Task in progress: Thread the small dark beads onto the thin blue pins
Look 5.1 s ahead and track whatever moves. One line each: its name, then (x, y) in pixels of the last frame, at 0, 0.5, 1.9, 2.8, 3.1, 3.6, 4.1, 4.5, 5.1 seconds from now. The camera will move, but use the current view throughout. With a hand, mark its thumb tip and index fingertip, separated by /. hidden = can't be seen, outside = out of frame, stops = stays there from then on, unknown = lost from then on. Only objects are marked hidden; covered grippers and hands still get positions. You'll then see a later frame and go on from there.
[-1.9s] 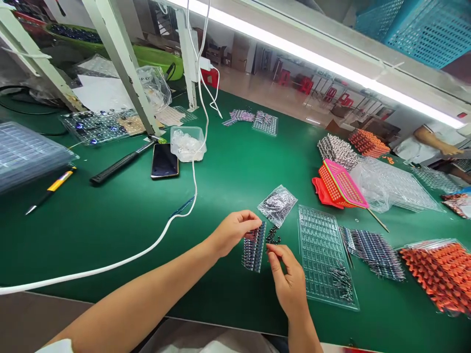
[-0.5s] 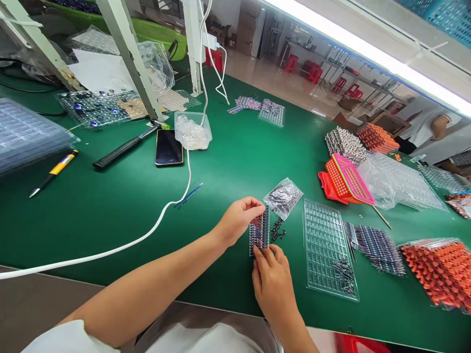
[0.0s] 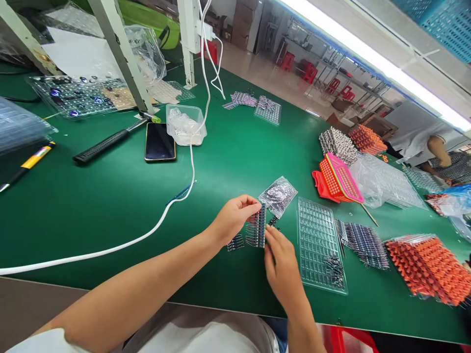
comb-like strip of blue pins: (256, 227) (253, 224) (248, 218) (252, 230) (246, 228) (255, 243) (246, 222) (245, 219) (243, 213)
small clear bag of dark beads: (278, 196) (276, 197) (276, 206) (275, 201) stops
left hand: (264, 205)/(260, 209) (261, 201)/(256, 206) (257, 202)/(252, 206) (263, 209)/(256, 213) (260, 213)/(253, 213) (268, 229)/(261, 231) (253, 200)/(253, 204) (252, 197)/(251, 200) (248, 190)/(247, 194)
right hand: (267, 249)/(260, 230) (286, 199)/(285, 191) (288, 193)/(290, 198) (289, 196)/(287, 184) (287, 242)/(283, 228) (284, 270)/(280, 255) (262, 250)/(256, 232) (264, 251)/(264, 231) (236, 274)/(220, 251)

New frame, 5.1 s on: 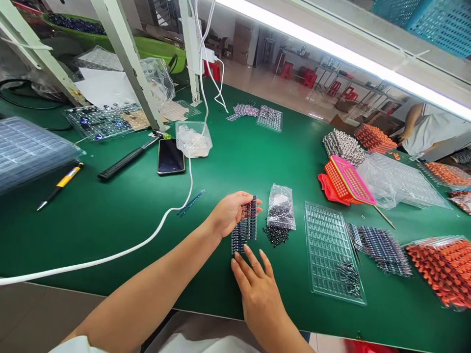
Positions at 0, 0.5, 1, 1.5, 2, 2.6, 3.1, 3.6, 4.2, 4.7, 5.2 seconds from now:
comb-like strip of blue pins: (249, 219) (258, 230) (263, 247) (264, 247) (264, 247) (264, 250) (271, 248) (285, 259) (288, 261) (288, 262) (283, 264)
comb-like strip of blue pins: (238, 239) (240, 228) (241, 218) stops
small dark bead: hidden hidden hidden hidden hidden (275, 251) (286, 249) (293, 249) (297, 251) (296, 246) (294, 247)
left hand: (253, 197)/(252, 200) (267, 209)/(263, 213) (277, 232)/(274, 234) (275, 232)/(273, 234) (275, 231)/(273, 234) (277, 234)/(274, 236) (282, 236)/(281, 239) (290, 253)/(288, 255) (294, 251)/(290, 253) (294, 252)/(290, 255) (292, 261)/(291, 260)
right hand: (246, 281)/(229, 257) (281, 262)/(271, 248) (286, 258)/(277, 249) (286, 257)/(279, 251) (282, 258)/(275, 248) (278, 253)/(274, 251) (290, 252)/(286, 253) (298, 254)/(293, 251) (299, 257)/(299, 251) (298, 254)/(299, 248) (295, 250)/(296, 246)

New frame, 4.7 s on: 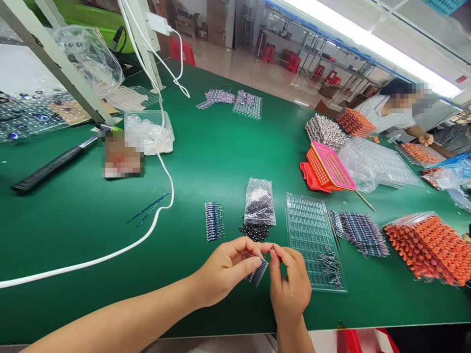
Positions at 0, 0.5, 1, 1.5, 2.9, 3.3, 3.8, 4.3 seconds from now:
small dark bead: (272, 247) (270, 249) (274, 250) (276, 249) (273, 254) (270, 257) stops
left hand: (265, 259)/(262, 262) (264, 269)/(264, 267) (267, 265)/(263, 265) (267, 266)/(264, 269) (267, 260)/(264, 261) (265, 256)/(261, 259) stops
right hand: (275, 256)/(274, 250) (271, 252)/(272, 248) (275, 256)/(276, 251) (278, 257)/(277, 254) (276, 259)/(274, 259) (273, 263)/(271, 262) stops

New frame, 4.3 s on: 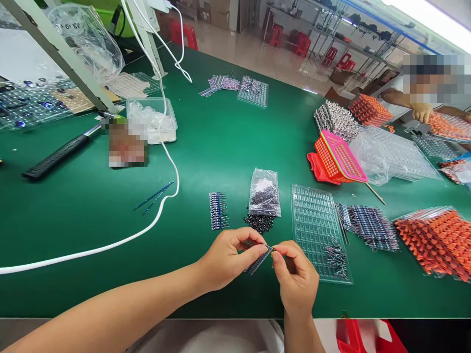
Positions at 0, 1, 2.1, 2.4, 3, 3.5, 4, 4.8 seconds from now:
comb-like strip of blue pins: (257, 261) (256, 261) (250, 274) (251, 270) (250, 271) (248, 279) stops
small dark bead: (272, 249) (271, 249) (271, 252) (271, 251) (270, 252) (270, 260) stops
left hand: (267, 248)/(266, 251) (267, 249)/(266, 254) (267, 252)/(263, 256) (266, 251)/(263, 257) (265, 251)/(263, 259) (267, 258)/(263, 265) (266, 259)/(262, 269) (265, 258)/(263, 270)
right hand: (274, 254)/(273, 254) (274, 254)/(272, 254) (274, 253)/(270, 255) (273, 252)/(270, 256) (272, 255)/(270, 257) (271, 261)/(270, 261) (269, 263)/(268, 261) (269, 264)/(267, 263)

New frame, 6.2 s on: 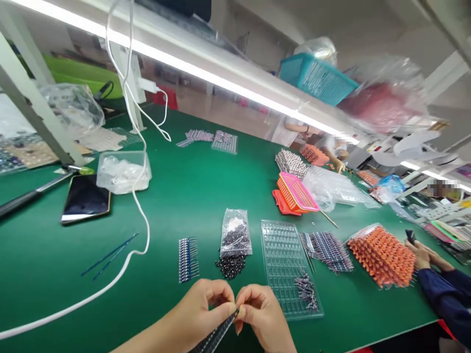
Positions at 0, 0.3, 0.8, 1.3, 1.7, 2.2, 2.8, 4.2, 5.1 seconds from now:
comb-like strip of blue pins: (217, 335) (224, 324) (226, 318) (228, 312) (227, 322) (237, 333) (225, 317) (214, 288) (226, 308)
small dark bead: (237, 312) (237, 308) (241, 295) (241, 296) (242, 304) (250, 317) hidden hidden hidden
single thin blue pin: hidden hidden hidden (240, 296) (240, 303) (247, 316) (304, 280) hidden hidden
left hand: (237, 308)/(233, 320) (239, 308)/(231, 318) (239, 293)/(236, 301) (239, 299)/(241, 297) (239, 305)/(234, 317) (245, 319)/(239, 330) (241, 298)/(234, 306) (227, 264)/(223, 268) (236, 305)/(237, 310)
right hand: (236, 313)/(237, 311) (236, 313)/(237, 310) (243, 297)/(241, 294) (245, 296)/(243, 299) (244, 303)/(242, 305) (253, 317)/(250, 321) (304, 279)/(302, 279) (239, 284)/(235, 286) (252, 293)/(249, 291)

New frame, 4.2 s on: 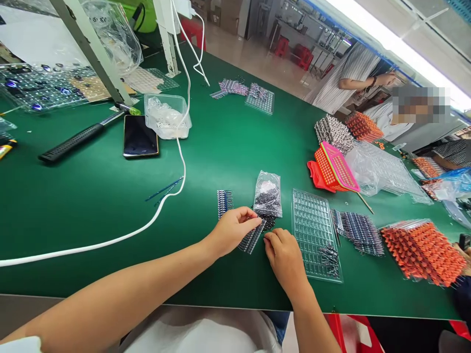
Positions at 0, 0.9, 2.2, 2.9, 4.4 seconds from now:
comb-like strip of blue pins: (252, 236) (265, 255) (264, 252) (267, 254) (256, 271)
small dark bead: hidden (283, 243) (280, 242) (279, 246) (276, 257)
left hand: (265, 220)/(259, 223) (275, 256)/(275, 260) (273, 253)/(273, 255) (276, 245)/(271, 245) (274, 255)/(267, 255)
right hand: (269, 238)/(264, 239) (284, 250)/(283, 248) (281, 250)/(282, 243) (281, 251)/(278, 249) (277, 257)/(273, 258)

